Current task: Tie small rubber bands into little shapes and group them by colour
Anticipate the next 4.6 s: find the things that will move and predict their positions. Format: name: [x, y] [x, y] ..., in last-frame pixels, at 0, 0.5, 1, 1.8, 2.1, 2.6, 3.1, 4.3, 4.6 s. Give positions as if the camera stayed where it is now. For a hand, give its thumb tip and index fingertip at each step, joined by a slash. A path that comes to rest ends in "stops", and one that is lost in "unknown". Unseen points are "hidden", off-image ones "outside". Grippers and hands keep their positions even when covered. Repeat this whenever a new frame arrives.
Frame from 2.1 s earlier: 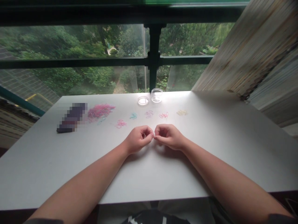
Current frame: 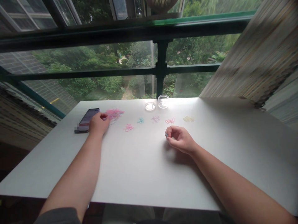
teal rubber band: [166, 134] [163, 139] [162, 141] [160, 138] [161, 138] [161, 137] [160, 137] [160, 138] [157, 137]
left hand: [110, 119]/[108, 118] [136, 125]/[138, 123] [160, 144]/[161, 142] [158, 140]/[158, 140] [158, 139]/[158, 139] [158, 138]/[158, 138] [157, 138]/[158, 139] [156, 139]/[157, 139] [153, 137]/[153, 137]
right hand: [168, 141]/[171, 139] [166, 144]/[168, 142] [163, 144]/[165, 143] [163, 141]/[163, 140] [165, 139]/[165, 140] [165, 140]/[163, 137] [164, 138]/[163, 138] stops

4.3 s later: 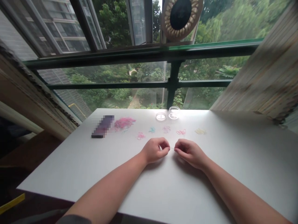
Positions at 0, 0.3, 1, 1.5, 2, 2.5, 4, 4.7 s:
teal rubber band: [172, 149] [169, 147] [152, 128] [140, 125] [145, 129] [148, 127] [151, 129] [151, 129]
left hand: [169, 149]/[169, 150] [165, 147]/[166, 147] [151, 128]/[152, 128] [138, 126]/[139, 125] [144, 129]/[144, 128] [147, 127]/[146, 128] [149, 124]/[152, 125] [149, 125]/[152, 126]

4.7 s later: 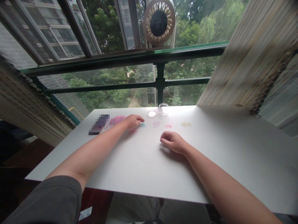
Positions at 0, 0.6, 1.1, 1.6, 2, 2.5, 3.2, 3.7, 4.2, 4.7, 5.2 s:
light blue rubber band: hidden hidden hidden [117, 130] [116, 129] [161, 139] [161, 138] [160, 138] [160, 136] [160, 139] [160, 139]
left hand: [141, 122]/[144, 122] [137, 120]/[139, 118] [110, 129]/[109, 128] [116, 131]/[116, 131] [116, 129]/[116, 131] [161, 140]/[160, 141] [160, 139]/[160, 140] [159, 139]/[159, 141] stops

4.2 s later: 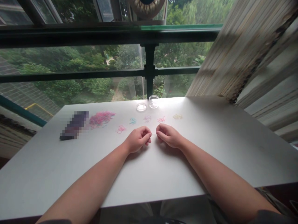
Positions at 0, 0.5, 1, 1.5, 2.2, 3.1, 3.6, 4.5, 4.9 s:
light blue rubber band: [154, 133] [154, 135] [153, 135] [153, 135] [154, 136] [153, 136] [133, 121] stops
left hand: [152, 135]/[151, 137] [153, 136]/[151, 138] [152, 135]/[151, 137] [152, 135]/[151, 137] [153, 137]/[152, 137] [151, 136]/[151, 137] [130, 121]/[131, 121] [129, 120]/[131, 119] [119, 119]/[121, 117]

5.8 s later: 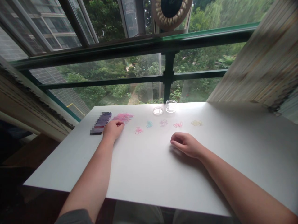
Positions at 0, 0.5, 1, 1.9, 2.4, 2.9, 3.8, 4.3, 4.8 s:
pink rubber band: [124, 124] [171, 137] [172, 138] [171, 140] stops
left hand: [124, 125]/[123, 124] [171, 137]/[171, 138] [170, 139]/[171, 140] [169, 141]/[169, 142] [170, 143]/[170, 143] [170, 143]/[169, 143] [170, 143]/[168, 144] stops

